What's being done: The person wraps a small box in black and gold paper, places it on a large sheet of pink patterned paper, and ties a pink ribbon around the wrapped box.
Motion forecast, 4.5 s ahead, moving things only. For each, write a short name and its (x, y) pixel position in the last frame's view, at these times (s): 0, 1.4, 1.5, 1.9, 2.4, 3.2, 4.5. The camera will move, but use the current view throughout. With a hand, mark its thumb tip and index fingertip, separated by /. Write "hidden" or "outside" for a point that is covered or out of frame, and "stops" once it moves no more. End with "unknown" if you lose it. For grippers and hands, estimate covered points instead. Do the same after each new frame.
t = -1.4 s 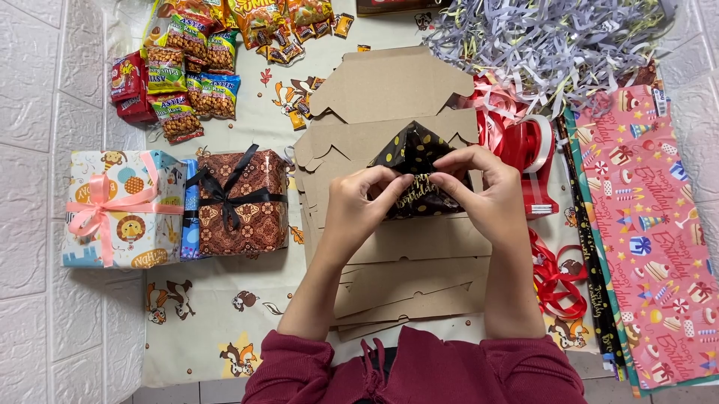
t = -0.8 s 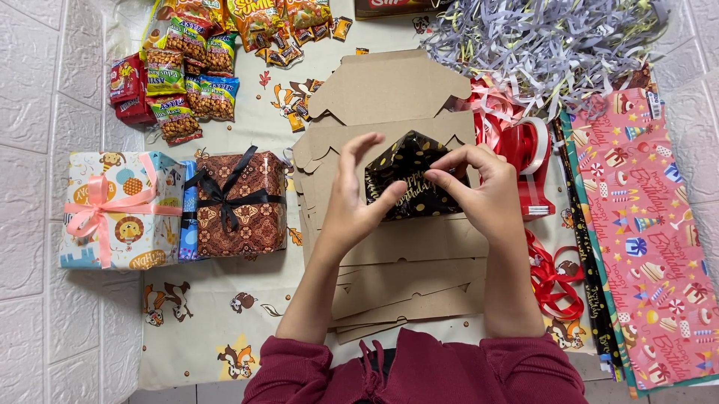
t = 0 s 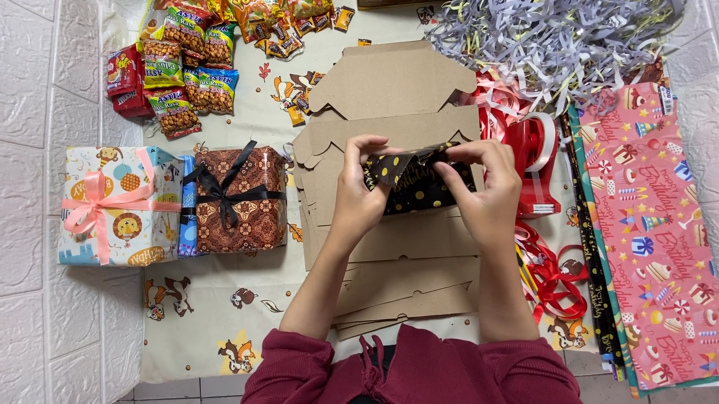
small box in black and gold wrapping paper: (418, 180) (421, 174) (421, 173) (418, 167) (419, 167) (417, 165) (419, 172)
left hand: (396, 172)/(384, 143) (407, 196)/(386, 177) (410, 199)/(388, 171) (410, 193)/(408, 169) (407, 195)/(390, 157) (406, 181)/(408, 174) (396, 174)/(389, 166)
right hand: (436, 163)/(450, 155) (438, 189)/(453, 170) (441, 187)/(463, 160) (443, 187)/(448, 184) (431, 183)/(433, 169) (432, 170)/(436, 163) (436, 155)/(458, 114)

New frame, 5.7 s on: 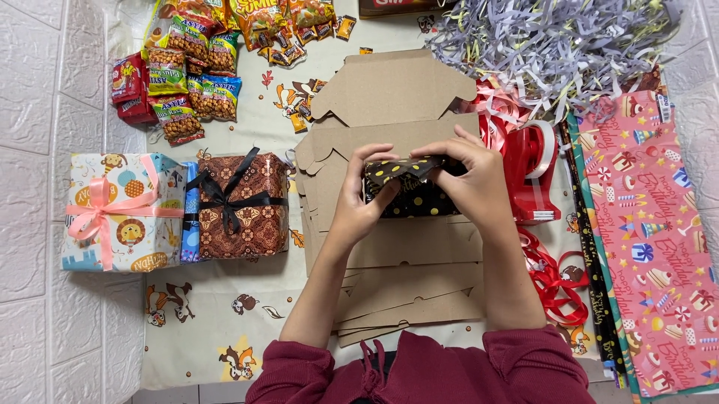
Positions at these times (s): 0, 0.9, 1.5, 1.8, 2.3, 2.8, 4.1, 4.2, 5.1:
left hand: (402, 183)/(388, 149) (400, 183)/(385, 163) (395, 183)/(386, 167) (396, 183)/(382, 158) (394, 188)/(394, 168) (391, 193)/(396, 166) (397, 190)/(396, 183) (397, 191)/(396, 184) (394, 198)/(397, 196)
right hand: (424, 171)/(416, 156) (418, 158)/(399, 171) (407, 160)/(423, 135) (416, 158)/(406, 155) (431, 172)/(409, 162) (390, 231)/(400, 153) (438, 180)/(427, 166) (444, 187)/(438, 161) (468, 174)/(453, 175)

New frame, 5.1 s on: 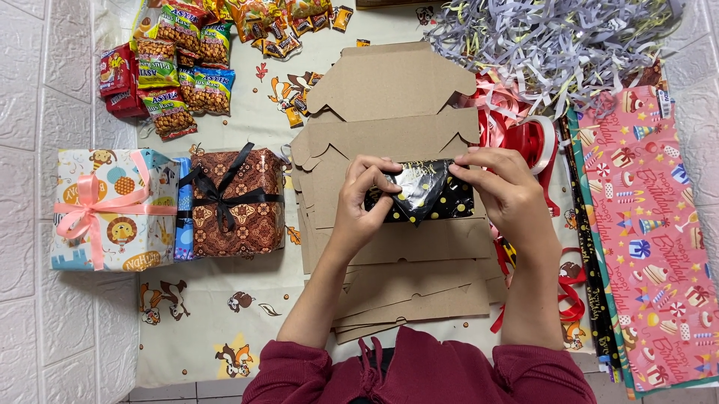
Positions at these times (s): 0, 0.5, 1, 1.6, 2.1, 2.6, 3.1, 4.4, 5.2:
left hand: (392, 196)/(395, 194) (392, 196)/(395, 195) (392, 194)/(395, 191) (388, 204)/(381, 165) (386, 204)/(397, 182) stops
right hand: (468, 171)/(454, 173) (498, 177)/(472, 177) (412, 218)/(407, 204) (424, 217)/(407, 215) (426, 212)/(408, 213) (412, 224)/(413, 211) (411, 217)/(412, 214) (427, 216)/(423, 213) (419, 215)/(413, 215)

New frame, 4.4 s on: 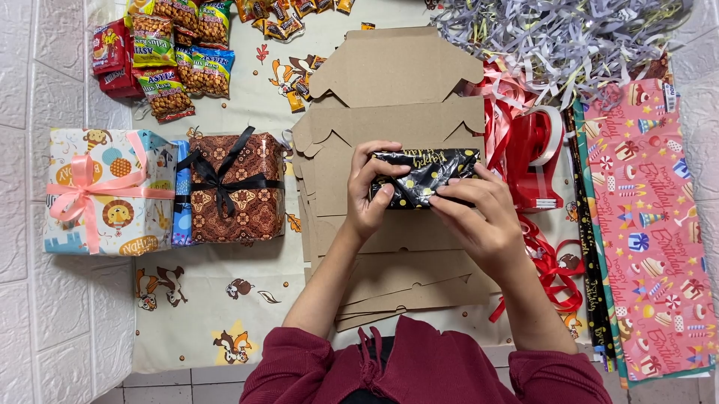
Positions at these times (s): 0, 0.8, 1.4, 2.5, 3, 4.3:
small box in black and gold wrapping paper: (424, 177) (428, 178) (427, 176) (418, 162) (423, 159) (430, 153)
left hand: (391, 188)/(406, 171) (397, 192)/(407, 173) (397, 194)/(407, 173) (409, 194)/(401, 175) (411, 188)/(416, 174) (422, 173)/(429, 179)
right hand: (437, 202)/(433, 199) (428, 201)/(422, 201) (426, 195)/(424, 207) (438, 184)/(441, 172) (436, 181)/(446, 172) (433, 172)/(434, 176)

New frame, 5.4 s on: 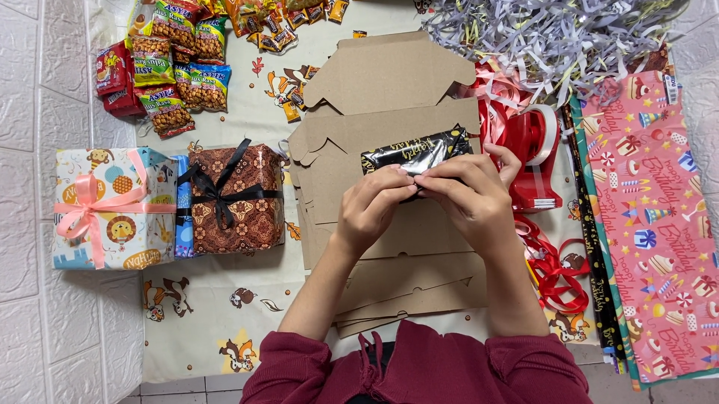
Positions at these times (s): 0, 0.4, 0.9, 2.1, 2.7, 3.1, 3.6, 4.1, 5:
small box in black and gold wrapping paper: (417, 160) (416, 163) (415, 165) (419, 173) stops
left hand: (407, 183)/(415, 190) (405, 184)/(407, 179) (409, 192)/(406, 199) (415, 207)/(405, 198) (416, 213)/(404, 205) (415, 211)/(403, 203) (413, 205)/(401, 195) (413, 210)/(402, 195) (413, 210)/(403, 185)
right hand: (415, 184)/(416, 181) (423, 175)/(419, 186) (428, 183)/(425, 183) (427, 207)/(419, 203) (421, 217)/(423, 199) (415, 208)/(419, 168) (421, 202)/(409, 195) (442, 201)/(442, 194) (421, 200)/(429, 190)

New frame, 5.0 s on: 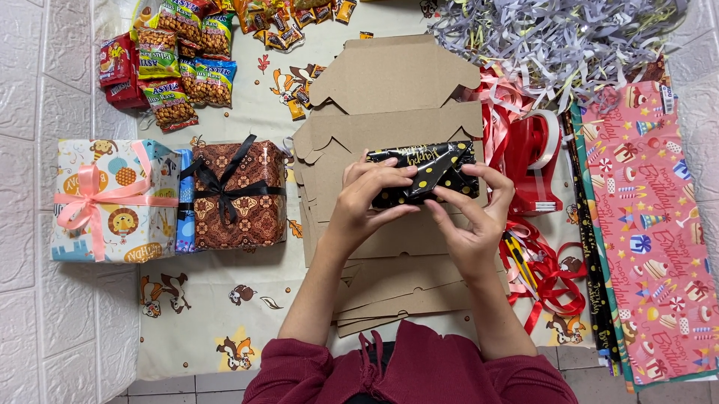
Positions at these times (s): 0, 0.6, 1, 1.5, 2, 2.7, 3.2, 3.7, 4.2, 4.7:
left hand: (420, 207)/(412, 183) (423, 206)/(413, 185) (423, 207)/(414, 184) (421, 206)/(401, 183) (418, 209)/(411, 182) (423, 205)/(417, 196) stops
right hand: (428, 198)/(437, 188) (430, 191)/(442, 193) (427, 189)/(427, 198) (425, 185)/(421, 197) (422, 196)/(412, 205) (452, 205)/(433, 195) (480, 191)/(481, 171) (548, 196)/(551, 186) (552, 177)/(549, 185) (544, 216)/(547, 222)

